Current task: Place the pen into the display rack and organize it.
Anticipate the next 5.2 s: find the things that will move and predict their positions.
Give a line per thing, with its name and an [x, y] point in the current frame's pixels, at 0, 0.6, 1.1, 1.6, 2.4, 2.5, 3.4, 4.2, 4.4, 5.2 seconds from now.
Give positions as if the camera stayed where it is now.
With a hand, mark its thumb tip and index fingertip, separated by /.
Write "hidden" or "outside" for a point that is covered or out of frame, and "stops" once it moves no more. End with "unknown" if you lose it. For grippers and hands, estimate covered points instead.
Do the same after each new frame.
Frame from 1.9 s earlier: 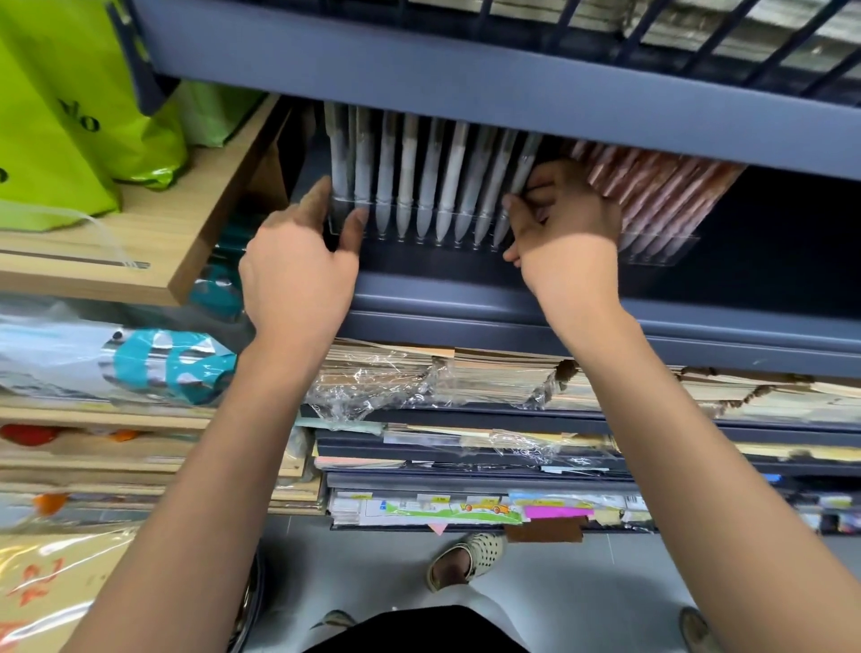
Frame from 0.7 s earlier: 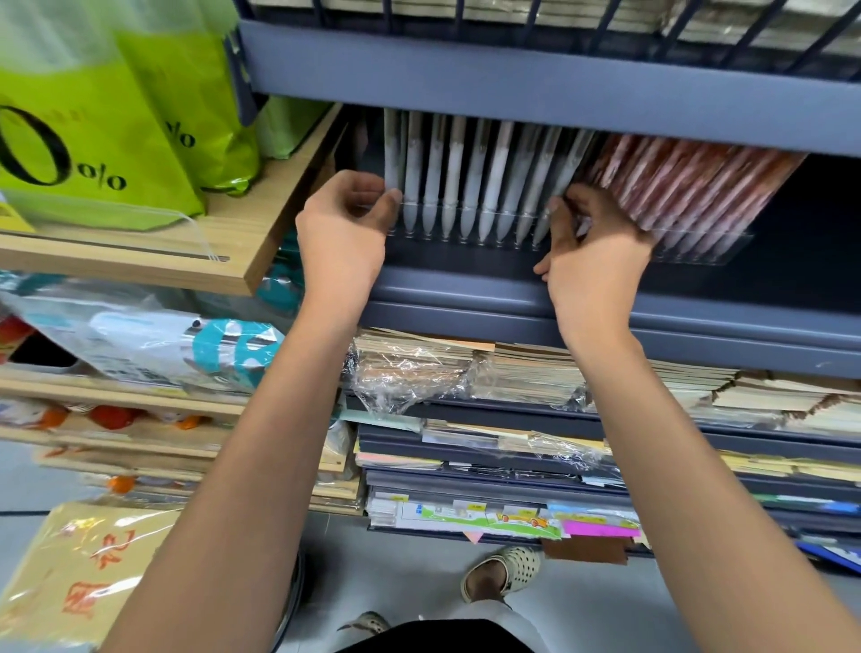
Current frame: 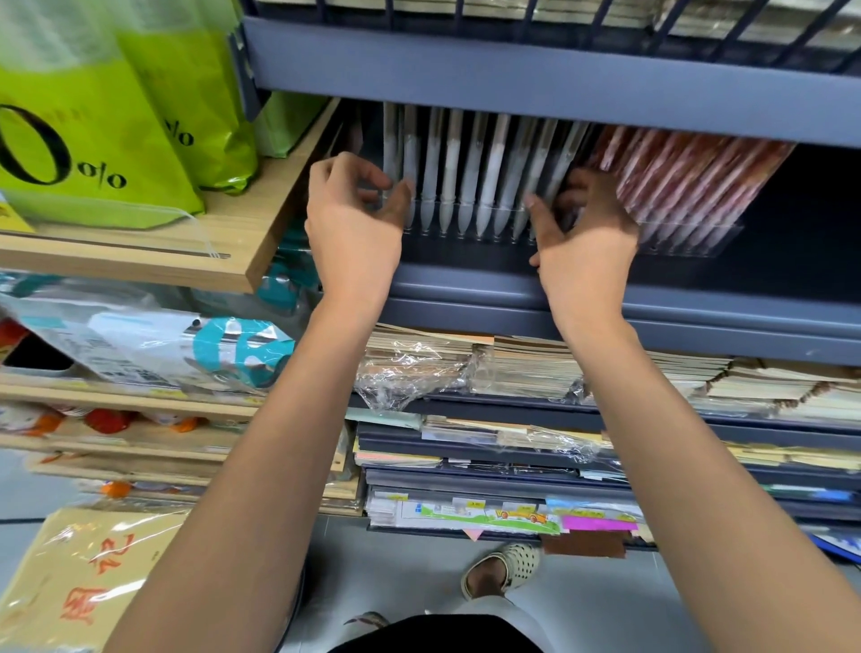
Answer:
left hand: [405, 181]/[381, 189] [409, 181]/[378, 190] [436, 176]/[366, 165] [429, 178]/[363, 171] [454, 185]/[368, 164] [454, 184]/[367, 164] [470, 190]/[372, 159] [452, 181]/[448, 183] stops
right hand: [536, 191]/[576, 174] [541, 188]/[571, 183] [522, 179]/[574, 172] [521, 185]/[572, 178] [515, 186]/[569, 174] [517, 185]/[570, 174] [497, 186]/[567, 180] [515, 176]/[520, 176] [514, 173]/[525, 178] [520, 175]/[523, 185]

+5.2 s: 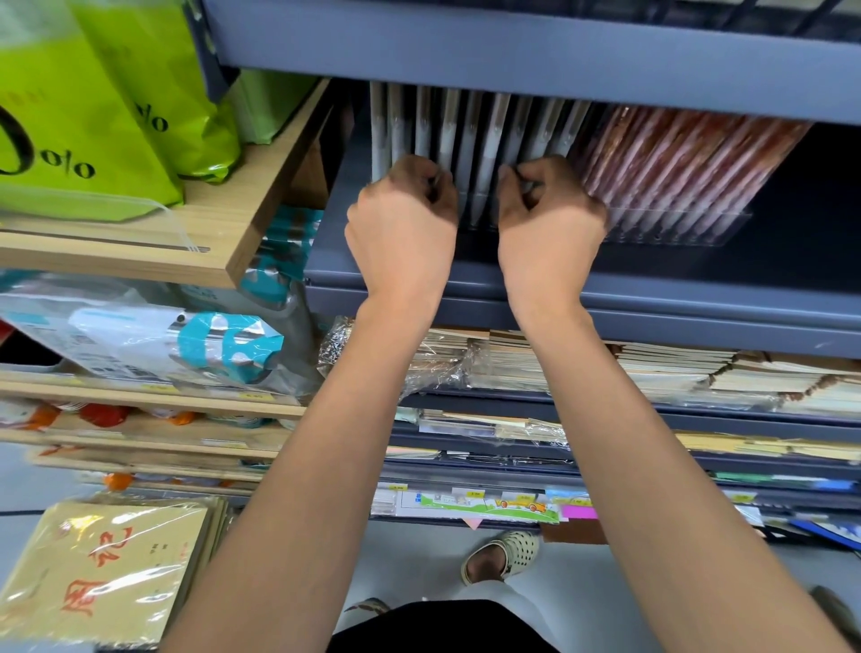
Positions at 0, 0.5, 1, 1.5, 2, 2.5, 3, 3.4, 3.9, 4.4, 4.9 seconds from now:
left hand: [439, 165]/[436, 174] [444, 165]/[431, 174] [415, 171]/[411, 174] [415, 173]/[414, 174] [420, 169]/[415, 173] [416, 167]/[405, 167] [394, 171]/[391, 168] [396, 171]/[394, 175] [407, 173]/[395, 183] [590, 220]/[575, 216] [588, 196]/[577, 194]
right hand: [516, 161]/[520, 171] [518, 170]/[517, 177] [506, 182]/[512, 193] [506, 186]/[513, 192] [507, 187]/[512, 193] [507, 186]/[512, 192] [506, 186]/[513, 191] [506, 186]/[513, 193] [499, 187]/[508, 194] [772, 212]/[778, 218] [742, 202]/[740, 196]

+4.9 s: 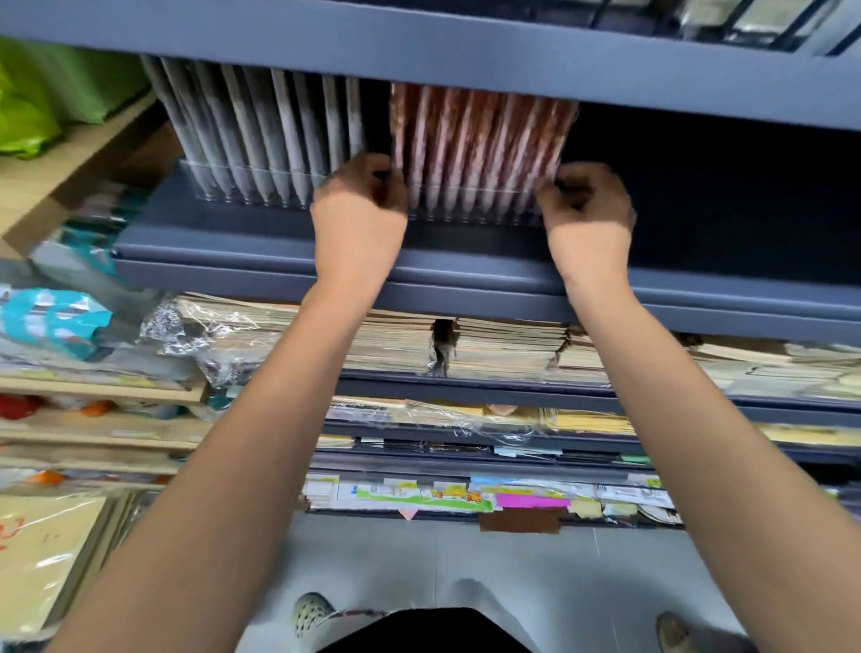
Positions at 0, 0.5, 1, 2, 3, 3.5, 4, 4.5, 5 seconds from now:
left hand: [392, 174]/[394, 173] [393, 174]/[389, 173] [392, 177]/[386, 169] [419, 163]/[404, 172] [412, 160]/[407, 163] [413, 160]/[404, 165] [436, 153]/[422, 159] stops
right hand: [543, 181]/[551, 177] [557, 184]/[550, 176] [560, 184]/[551, 173] [540, 171]/[554, 176] [542, 167]/[546, 174] [542, 167]/[544, 178] [523, 172]/[526, 177] stops

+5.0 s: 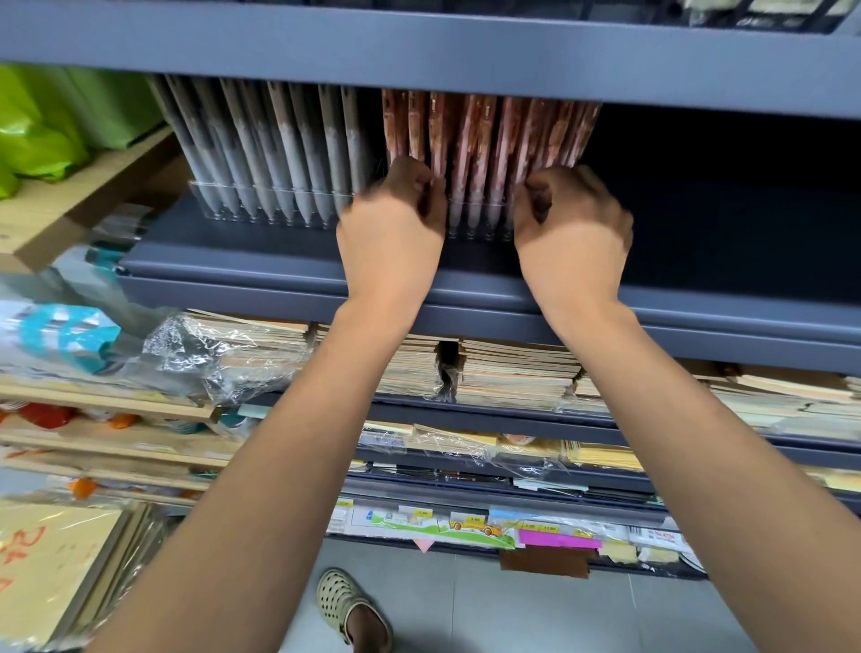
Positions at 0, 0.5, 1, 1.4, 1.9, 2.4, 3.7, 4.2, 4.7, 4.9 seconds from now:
left hand: [433, 174]/[425, 178] [463, 168]/[446, 176] [460, 168]/[442, 179] [474, 174]/[462, 180] [479, 176]/[471, 173] [466, 182]/[465, 194] [472, 179]/[467, 178] [400, 186]/[386, 186] [393, 184]/[391, 182] [389, 184]/[390, 188]
right hand: [532, 183]/[534, 188] [527, 180]/[535, 184] [523, 176]/[531, 190] [508, 179]/[505, 172] [496, 178]/[502, 182] [499, 177]/[497, 163] [507, 168]/[508, 179] [560, 176]/[578, 171] [562, 187]/[566, 184] [562, 186]/[566, 186]

